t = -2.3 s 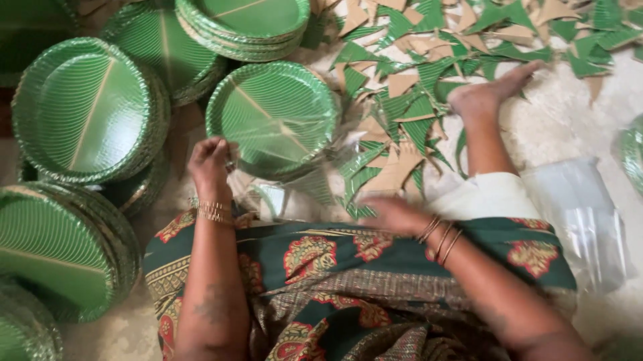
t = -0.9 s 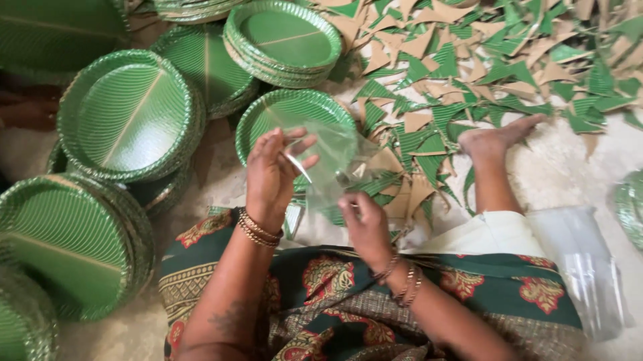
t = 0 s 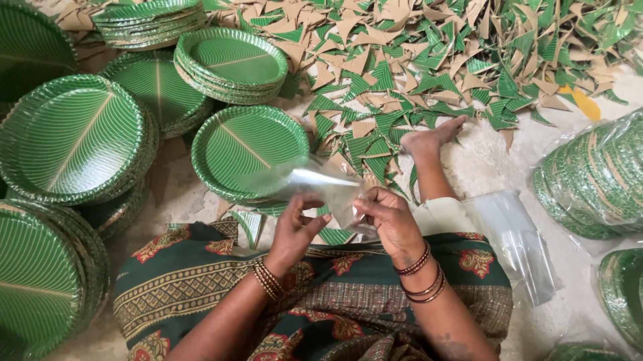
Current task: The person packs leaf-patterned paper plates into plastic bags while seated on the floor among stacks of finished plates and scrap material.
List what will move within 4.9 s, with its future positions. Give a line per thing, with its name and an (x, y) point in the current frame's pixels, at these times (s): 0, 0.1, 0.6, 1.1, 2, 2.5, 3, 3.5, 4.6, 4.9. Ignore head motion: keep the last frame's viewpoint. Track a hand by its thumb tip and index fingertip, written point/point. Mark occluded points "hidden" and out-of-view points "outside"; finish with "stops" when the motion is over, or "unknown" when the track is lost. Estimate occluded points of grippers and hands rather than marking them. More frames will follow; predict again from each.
stack of green leaf-patterned plates: (250, 153) (250, 153) (250, 153) (250, 153) (315, 172) (538, 315) outside (535, 353) outside outside
clear plastic bag: (311, 189) (310, 190) (313, 207) (302, 241) (339, 247) (330, 250) (432, 192) (423, 182) (437, 192) (491, 190)
left hand: (327, 217)/(321, 197) (325, 214)/(319, 202) (329, 228)/(328, 229) (235, 216)/(237, 221) (311, 243)/(304, 251) (330, 198)/(325, 205) (503, 225)/(501, 219) (476, 243)/(469, 235) (453, 217)/(448, 207) (501, 221)/(507, 212)
right hand: (362, 200)/(363, 203) (358, 204)/(362, 206) (343, 222)/(351, 224) (359, 226)/(371, 225) (362, 173)/(359, 170) (569, 268)/(562, 249) (511, 273)/(498, 195) (490, 262)/(477, 217) (498, 268)/(493, 227) (496, 234)/(501, 181)

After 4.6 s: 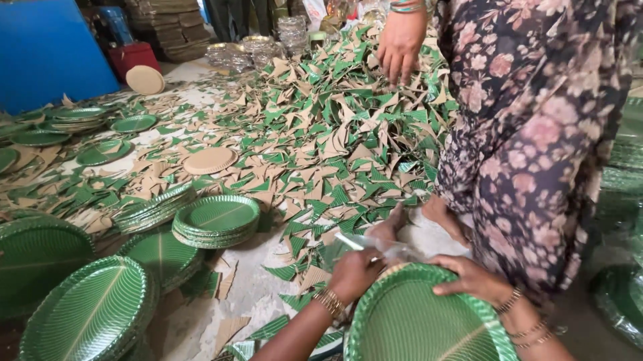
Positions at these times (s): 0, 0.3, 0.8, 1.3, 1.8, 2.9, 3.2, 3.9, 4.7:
stack of green leaf-patterned plates: (427, 323) (412, 311) (421, 317) (428, 338) (432, 339) (439, 341) (443, 351) (459, 339) (419, 316)
clear plastic bag: (367, 251) (394, 233) (367, 270) (373, 282) (370, 271) (392, 281) (393, 285) (383, 278) (392, 296)
left hand: (381, 263)/(377, 258) (405, 250)/(407, 243) (345, 292)/(343, 285) (328, 282)/(332, 279) (363, 321)/(360, 322) (320, 346)/(320, 341) (335, 332)/(336, 327) (388, 314)/(392, 297) (383, 332)/(367, 323)
right hand: (434, 292)/(424, 264) (413, 263)/(405, 227) (441, 264)/(436, 271) (454, 272)/(449, 276) (457, 273)/(453, 278) (465, 284)/(464, 288) (469, 286)/(467, 290) (448, 298)/(457, 261) (481, 294)/(476, 292)

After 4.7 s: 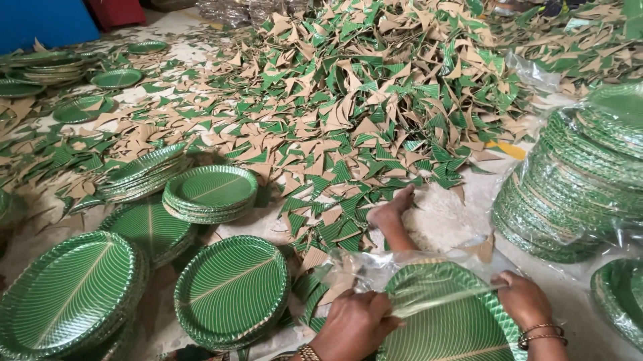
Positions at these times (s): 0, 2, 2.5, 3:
stack of green leaf-patterned plates: (450, 323) (400, 319) (310, 290) (297, 340)
clear plastic bag: (407, 281) (385, 256) (281, 230) (235, 268)
right hand: (502, 281)/(496, 278) (451, 247)/(446, 250) (356, 203)/(356, 204) (328, 247)/(327, 241)

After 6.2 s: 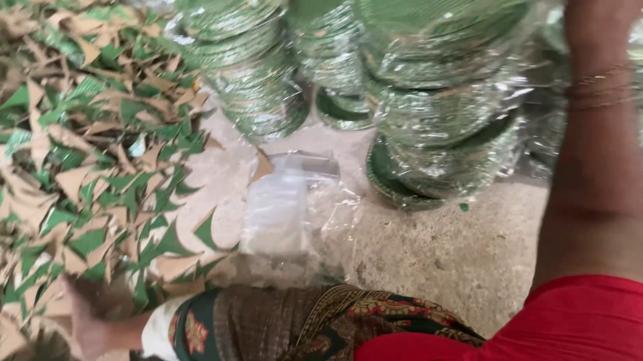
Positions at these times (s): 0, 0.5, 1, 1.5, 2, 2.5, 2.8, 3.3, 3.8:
clear plastic bag: hidden (294, 210) (238, 245) outside outside outside outside outside outside

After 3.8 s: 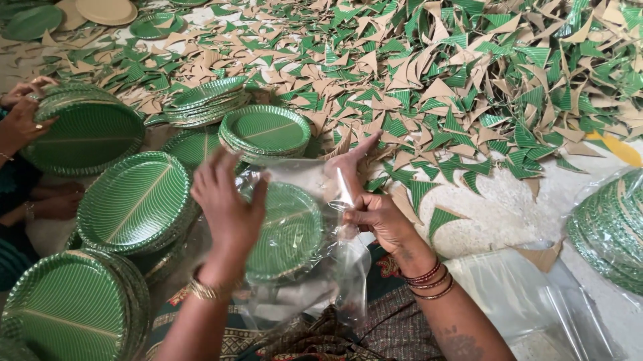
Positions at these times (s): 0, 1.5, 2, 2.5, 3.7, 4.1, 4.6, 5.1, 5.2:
stack of green leaf-patterned plates: (273, 231) (273, 231) (273, 231) (273, 231) (273, 231) (273, 231) (273, 231) (301, 219) (353, 199)
clear plastic bag: (301, 241) (335, 275) (352, 257) (355, 248) (349, 248) (308, 283) (261, 318) (266, 308) (279, 306)
left hand: (271, 172)/(245, 157) (384, 331)/(383, 292) (366, 331)/(362, 280) (372, 307)/(369, 281) (364, 287)/(359, 282) (243, 259)/(245, 264) (168, 311)/(168, 311) (191, 295)/(192, 297) (201, 282)/(201, 286)
right hand: (347, 213)/(350, 213) (392, 244)/(389, 236) (421, 238)/(422, 224) (429, 222)/(426, 212) (367, 273)/(366, 278) (371, 283)/(379, 291) (330, 216)/(340, 214) (348, 196)/(358, 190) (411, 185)/(417, 174)

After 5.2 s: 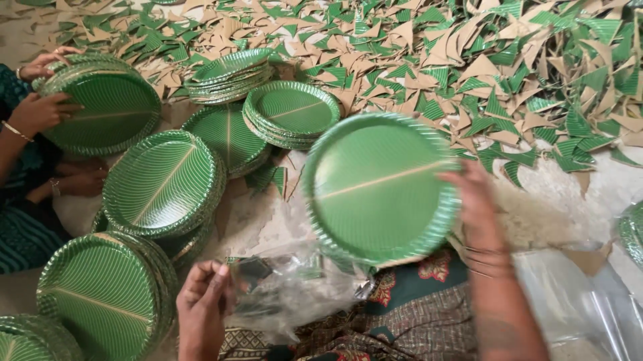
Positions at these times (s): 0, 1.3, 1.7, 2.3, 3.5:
stack of green leaf-patterned plates: (382, 189) (447, 307) (445, 301) (432, 305) (407, 280)
clear plastic bag: (296, 291) (367, 191) (374, 195) (377, 198) (403, 207)
left hand: (221, 267)/(222, 270) (371, 217)/(364, 210) (312, 228)/(313, 224) (356, 275)/(344, 271) (320, 231)/(313, 234)
right hand: (441, 175)/(448, 163) (434, 225)/(423, 190) (442, 225)/(438, 189) (436, 227)/(439, 199) (477, 235)/(470, 234)

